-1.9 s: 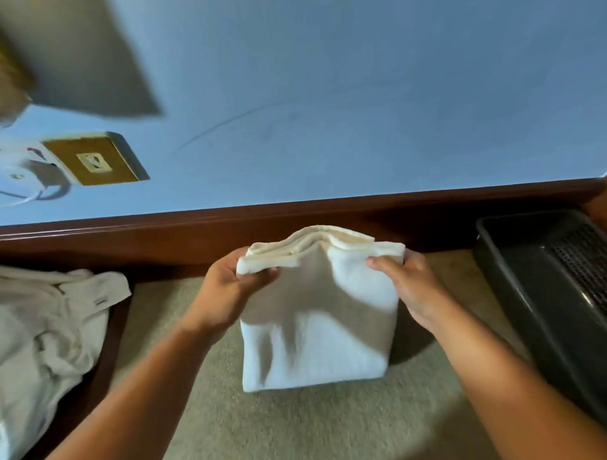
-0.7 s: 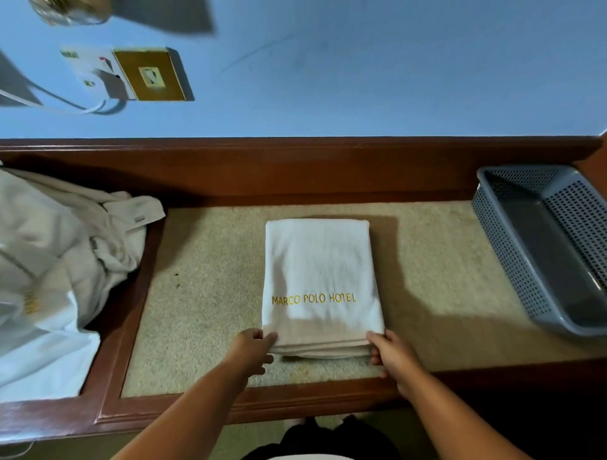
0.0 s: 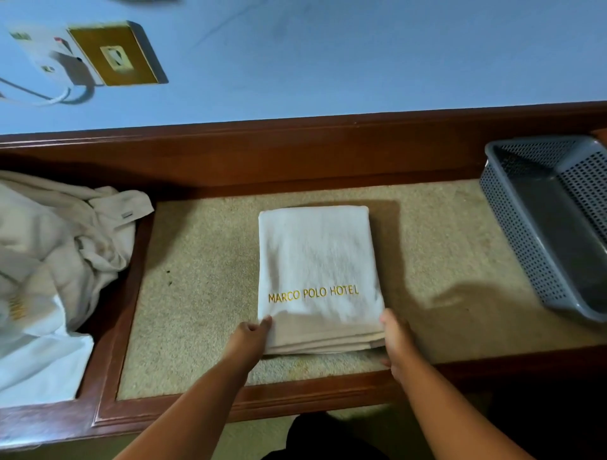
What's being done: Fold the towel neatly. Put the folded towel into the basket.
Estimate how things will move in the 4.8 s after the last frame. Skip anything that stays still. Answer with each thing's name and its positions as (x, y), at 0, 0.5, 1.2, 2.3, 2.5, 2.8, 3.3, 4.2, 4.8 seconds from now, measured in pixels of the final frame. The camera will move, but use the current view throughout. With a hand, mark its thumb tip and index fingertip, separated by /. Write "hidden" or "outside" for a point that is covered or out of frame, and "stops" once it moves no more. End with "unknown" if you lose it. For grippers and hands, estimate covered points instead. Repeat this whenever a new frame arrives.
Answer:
white hotel towel with gold lettering: (319, 278) (319, 294) (319, 304) outside outside (606, 233) (563, 229) (568, 233) (598, 241)
left hand: (269, 315)/(263, 333) (278, 357)/(273, 354) (286, 290)/(263, 293) outside outside (580, 216)/(532, 181) (575, 228)/(564, 201) (565, 282)/(554, 275) outside
right hand: (378, 312)/(374, 321) (374, 341)/(377, 345) (344, 298)/(374, 284) outside outside outside (569, 246)/(571, 214) (604, 287)/(589, 256) outside

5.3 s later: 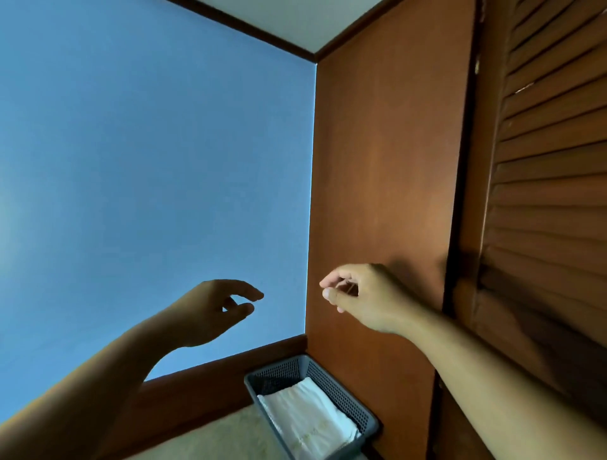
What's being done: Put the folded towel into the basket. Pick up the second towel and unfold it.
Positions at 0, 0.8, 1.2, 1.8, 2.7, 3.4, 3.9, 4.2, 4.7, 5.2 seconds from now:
left hand: (252, 303)/(265, 296) outside unknown
right hand: (325, 291)/(323, 290) outside unknown

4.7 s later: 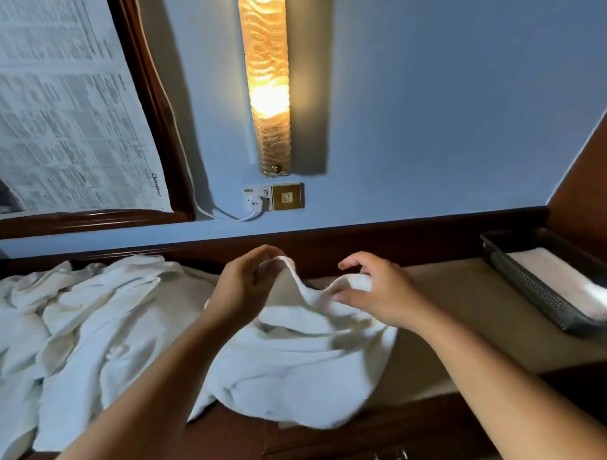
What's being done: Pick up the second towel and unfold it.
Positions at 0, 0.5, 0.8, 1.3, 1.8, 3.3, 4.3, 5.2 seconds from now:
white hotel towel with gold lettering: (299, 360) (347, 413) outside outside outside outside outside outside
left hand: (281, 260)/(287, 262) (408, 360)/(393, 333) outside unknown
right hand: (331, 295)/(337, 268) (452, 358)/(447, 367) outside unknown

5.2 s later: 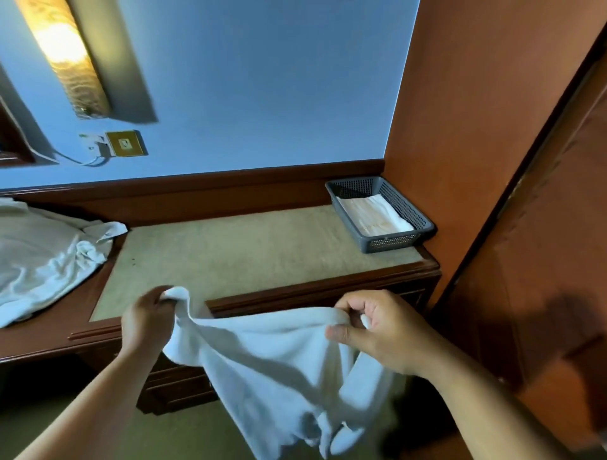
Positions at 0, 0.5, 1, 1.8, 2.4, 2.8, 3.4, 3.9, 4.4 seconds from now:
white hotel towel with gold lettering: (285, 370) (316, 366) (301, 403) (284, 393) (279, 379) (248, 331) (148, 301) (118, 287) (166, 269)
left hand: (172, 299)/(183, 293) (277, 282)/(288, 275) (258, 275)/(268, 267) (263, 318)/(253, 315) (293, 300)/(280, 285) (239, 252)/(248, 258) (172, 200)/(174, 165) (101, 181)/(111, 151) (157, 206)/(169, 228)
right hand: (323, 328)/(336, 330) (327, 298)/(325, 300) (351, 346)/(324, 321) (308, 312)/(319, 297) (281, 278)/(295, 269) (252, 250)/(262, 243) (138, 258)/(183, 240) (150, 217)/(151, 234) (190, 190)/(200, 197)

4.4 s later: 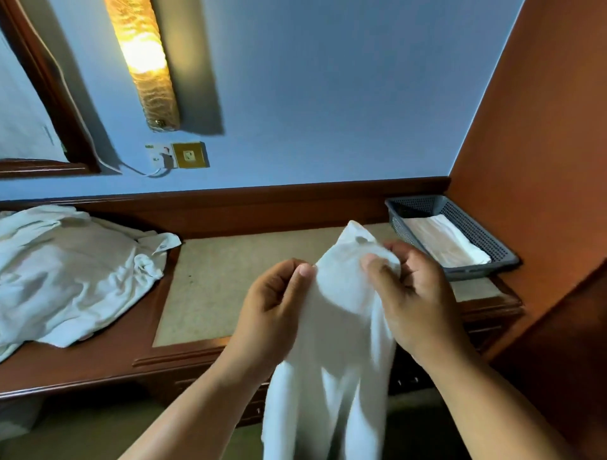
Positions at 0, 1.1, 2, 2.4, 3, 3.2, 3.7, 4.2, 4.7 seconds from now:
white hotel towel with gold lettering: (332, 356) (515, 459) (442, 414) (397, 429) outside (457, 459) outside outside outside
left hand: (311, 268)/(317, 292) (531, 364)/(499, 369) outside/(302, 448) (241, 410)/(241, 410) (391, 373)/(383, 363) (332, 360)/(327, 351) (495, 431)/(463, 397) (455, 412)/(447, 393) (309, 376)/(296, 375)
right hand: (368, 257)/(361, 259) (531, 302)/(507, 309) (570, 295)/(543, 289) (543, 331)/(528, 332) (460, 380)/(465, 388) (469, 384)/(483, 385) (488, 381)/(496, 384) (481, 392)/(493, 402) (487, 389)/(491, 358)

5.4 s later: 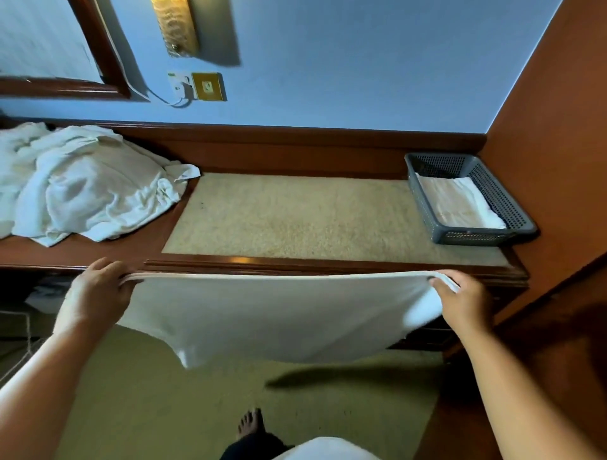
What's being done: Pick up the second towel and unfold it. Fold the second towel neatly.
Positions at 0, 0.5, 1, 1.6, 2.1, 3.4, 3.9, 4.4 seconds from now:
white hotel towel with gold lettering: (289, 318) (281, 258) (275, 190) (273, 197) (276, 212) (286, 213) (288, 216) (294, 208)
left hand: (130, 287)/(130, 278) (145, 201)/(146, 204) (182, 124)/(182, 118) (209, 152)/(208, 156) (251, 191)/(245, 183) (321, 270)/(329, 266) (322, 272)/(330, 265) (327, 263)/(336, 254)
right hand: (432, 283)/(434, 278) (408, 201)/(412, 200) (375, 124)/(378, 124) (353, 157)/(350, 157) (316, 189)/(321, 186) (373, 263)/(376, 263) (373, 300)/(369, 300) (358, 269)/(364, 274)

